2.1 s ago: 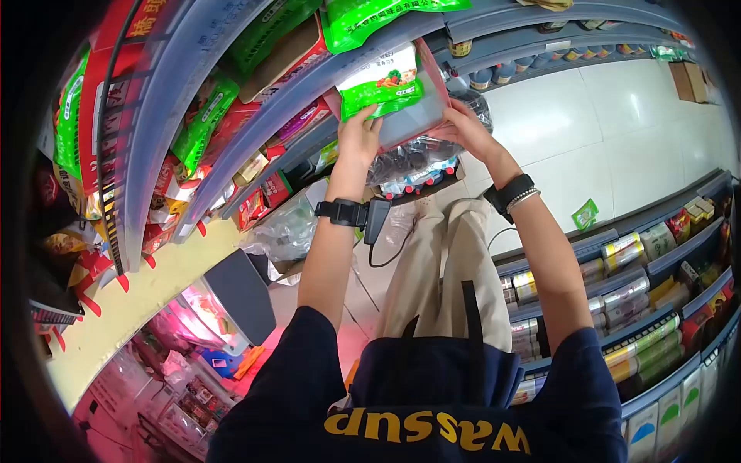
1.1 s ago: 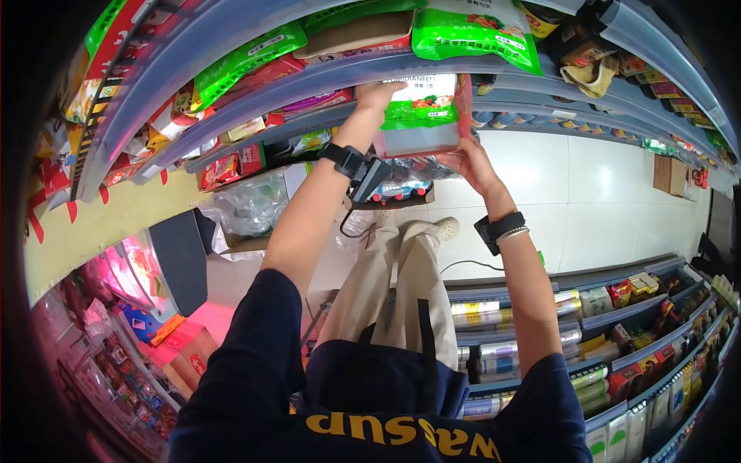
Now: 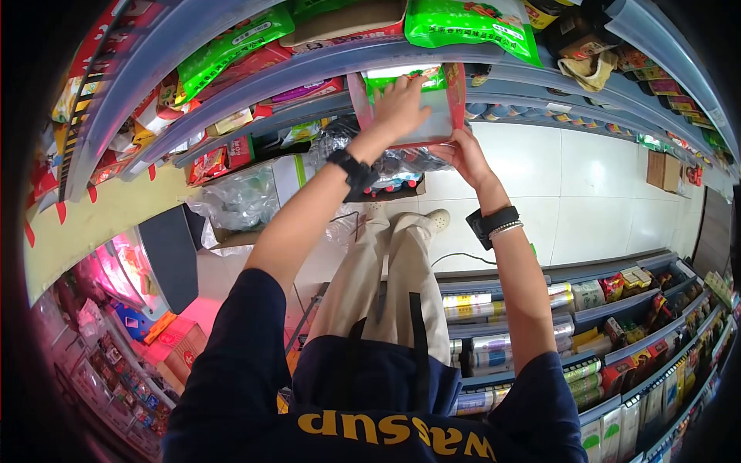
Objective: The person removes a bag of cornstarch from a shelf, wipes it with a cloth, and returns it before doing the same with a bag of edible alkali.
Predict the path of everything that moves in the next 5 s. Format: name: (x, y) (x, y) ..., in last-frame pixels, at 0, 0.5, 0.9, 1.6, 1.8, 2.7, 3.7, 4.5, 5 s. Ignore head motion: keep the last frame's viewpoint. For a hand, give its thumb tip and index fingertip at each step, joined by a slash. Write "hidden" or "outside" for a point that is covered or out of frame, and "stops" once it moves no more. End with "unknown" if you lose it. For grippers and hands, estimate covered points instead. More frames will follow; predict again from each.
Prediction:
red cardboard display box: (415, 110) (417, 112) (413, 109) (414, 117) (413, 125) (408, 106) (413, 110) (406, 113) (405, 110)
green and white cornstarch bag: (403, 78) (458, 77) (458, 77) hidden hidden hidden hidden hidden hidden
green and white cornstarch bag: (470, 22) (470, 22) (470, 22) (492, 40) (500, 50) (406, 127) (415, 99) (417, 90) (437, 96)
left hand: (428, 110)/(424, 79) (451, 63)/(454, 81) (419, 32)/(434, 45) (469, 40)/(470, 48) (472, 52)/(474, 55) (376, 137)/(390, 111) (390, 85)/(383, 81) (381, 74)/(371, 60) outside

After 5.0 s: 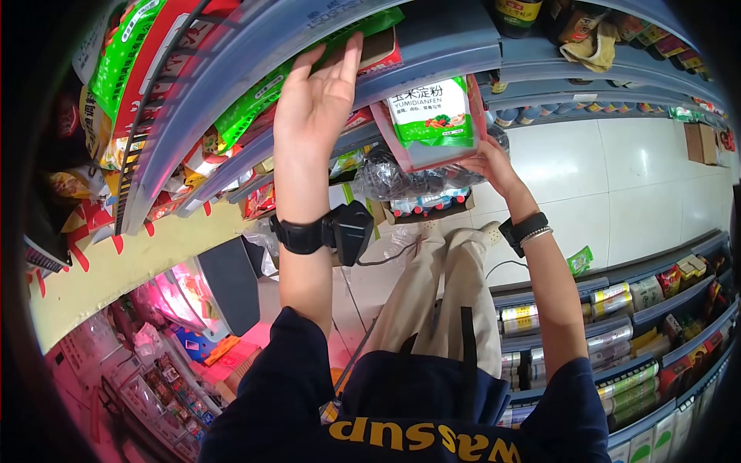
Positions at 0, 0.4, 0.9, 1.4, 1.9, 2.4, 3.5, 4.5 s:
red cardboard display box: (431, 130) (430, 131) (432, 131) (430, 130) (400, 133) (465, 124) (443, 132) (445, 135)
green and white cornstarch bag: (353, 31) (353, 33) (400, 79) (445, 133) (481, 185) (418, 141) (437, 116) (434, 105)
left hand: (318, 49)/(343, 35) (322, 32)/(351, 26) outside (346, 12)/(339, 19) (449, 248)/(444, 259) (413, 186)/(411, 192) (424, 136)/(383, 101) (424, 118)/(399, 109)

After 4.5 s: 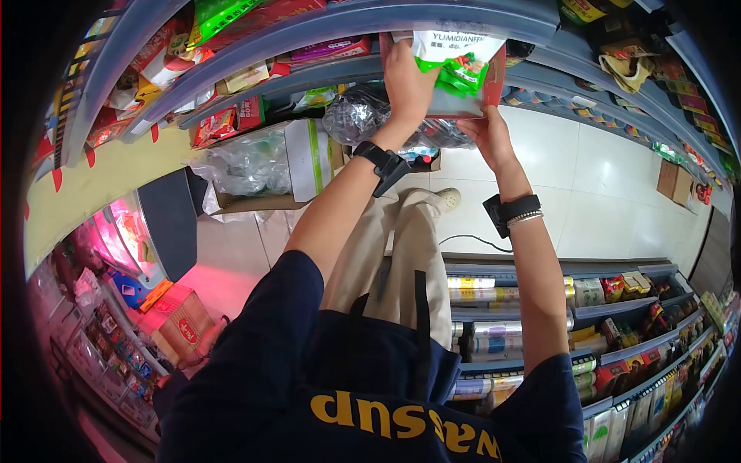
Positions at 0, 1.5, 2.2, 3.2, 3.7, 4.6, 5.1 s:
red cardboard display box: (449, 90) (444, 79) (449, 80) (443, 80) (441, 82) (449, 82) (482, 80)
green and white cornstarch bag: (454, 56) (438, 53) (447, 49) (447, 49) (447, 49) (447, 49) hidden
green and white cornstarch bag: (229, 14) (229, 14) (229, 14) outside outside (338, 131) (430, 87)
left hand: (438, 66)/(414, 48) (455, 106)/(458, 89) (420, 40)/(435, 37) (192, 1)/(185, 0) (185, 1)/(193, 3) (275, 188)/(286, 156) (403, 120)/(398, 100)

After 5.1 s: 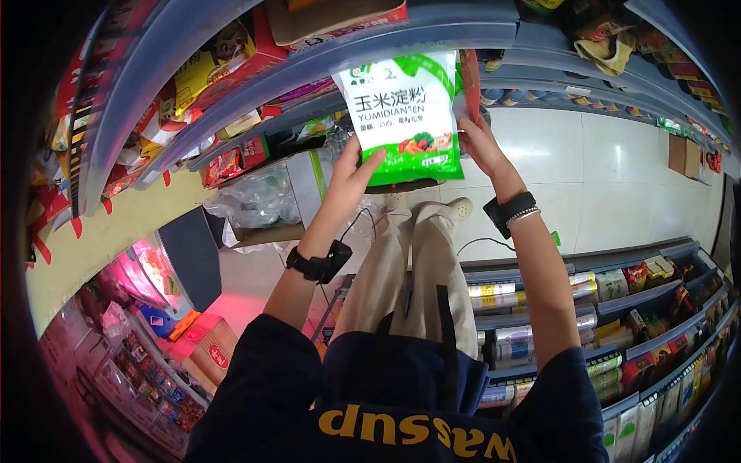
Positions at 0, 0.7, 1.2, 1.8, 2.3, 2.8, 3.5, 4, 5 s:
red cardboard display box: (463, 93) (425, 99) (424, 102) (418, 102) (409, 73) (400, 56) (393, 60) (389, 62) (389, 70)
green and white cornstarch bag: (402, 117) (414, 90) (419, 91) (393, 59) stops
left hand: (384, 152)/(378, 132) (399, 108)/(383, 89) (402, 63)/(394, 57) (371, 91)/(342, 82) (373, 88)/(366, 71) (378, 68)/(374, 63) (366, 78)/(363, 73) (356, 102)/(356, 75) (342, 103)/(336, 77)
right hand: (457, 122)/(453, 111) (457, 121)/(453, 115) (458, 121)/(454, 115) (458, 118)/(456, 113) (436, 64)/(453, 57) (449, 27)/(438, 21) (436, 53)/(442, 53) (434, 56)/(444, 54) (433, 61)/(441, 58)

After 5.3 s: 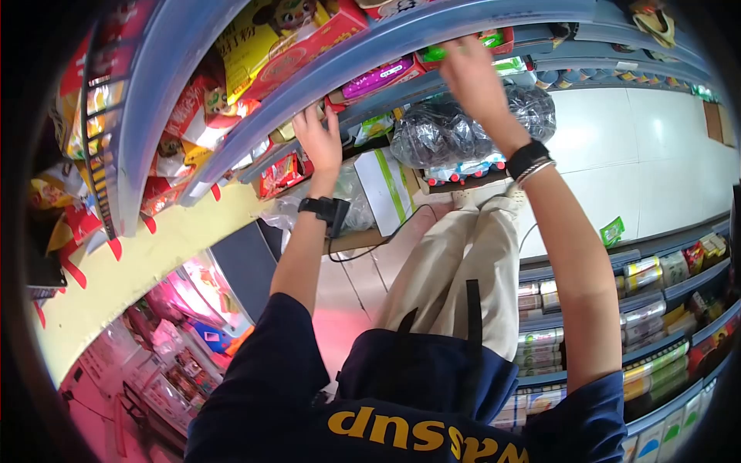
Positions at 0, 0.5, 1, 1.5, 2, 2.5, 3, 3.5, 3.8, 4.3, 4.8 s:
purple and white edible alkali bag: (376, 79) (376, 79) (362, 82) (371, 79) (452, 164) (488, 329) (433, 342) (417, 346) (417, 367) (400, 389) (297, 450)
yellowish cleaning cloth: (654, 25) (654, 25) (654, 25) (654, 25) (654, 25) (654, 25) (639, 11) (649, 42) (648, 36) hidden outside
left hand: (330, 109)/(319, 97) (325, 118)/(330, 102) (380, 204)/(378, 191) (370, 228)/(366, 214) (375, 258)/(376, 235) (466, 386)/(471, 334) (369, 391)/(412, 341) (323, 397)/(360, 336) (323, 414)/(374, 354) (333, 428)/(381, 377) outside/(352, 416)
right hand: (448, 64)/(444, 45) (397, 78)/(397, 69) (359, 49)/(372, 35) (374, 45)/(379, 36) (479, 180)/(476, 164) (688, 95)/(672, 81) unknown

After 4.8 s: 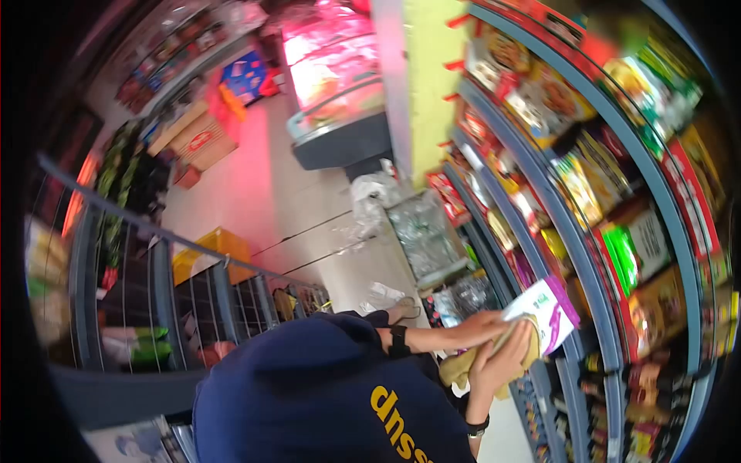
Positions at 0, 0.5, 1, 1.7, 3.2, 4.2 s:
purple and white edible alkali bag: (540, 318) (487, 240) (449, 186) (429, 151) (461, 204) (528, 306)
yellowish cleaning cloth: (496, 357) (468, 291) (466, 229) (434, 192) (466, 281) (509, 314)
left hand: (511, 326)/(515, 324) (462, 255)/(471, 248) (440, 212)/(447, 207) (409, 173)/(424, 191) (434, 223)/(439, 206) (473, 314)/(487, 301)
right hand: (488, 340)/(518, 321) (439, 295)/(470, 268) (461, 196)/(468, 172) (423, 168)/(430, 140) (493, 254)/(487, 250) (481, 294)/(520, 272)

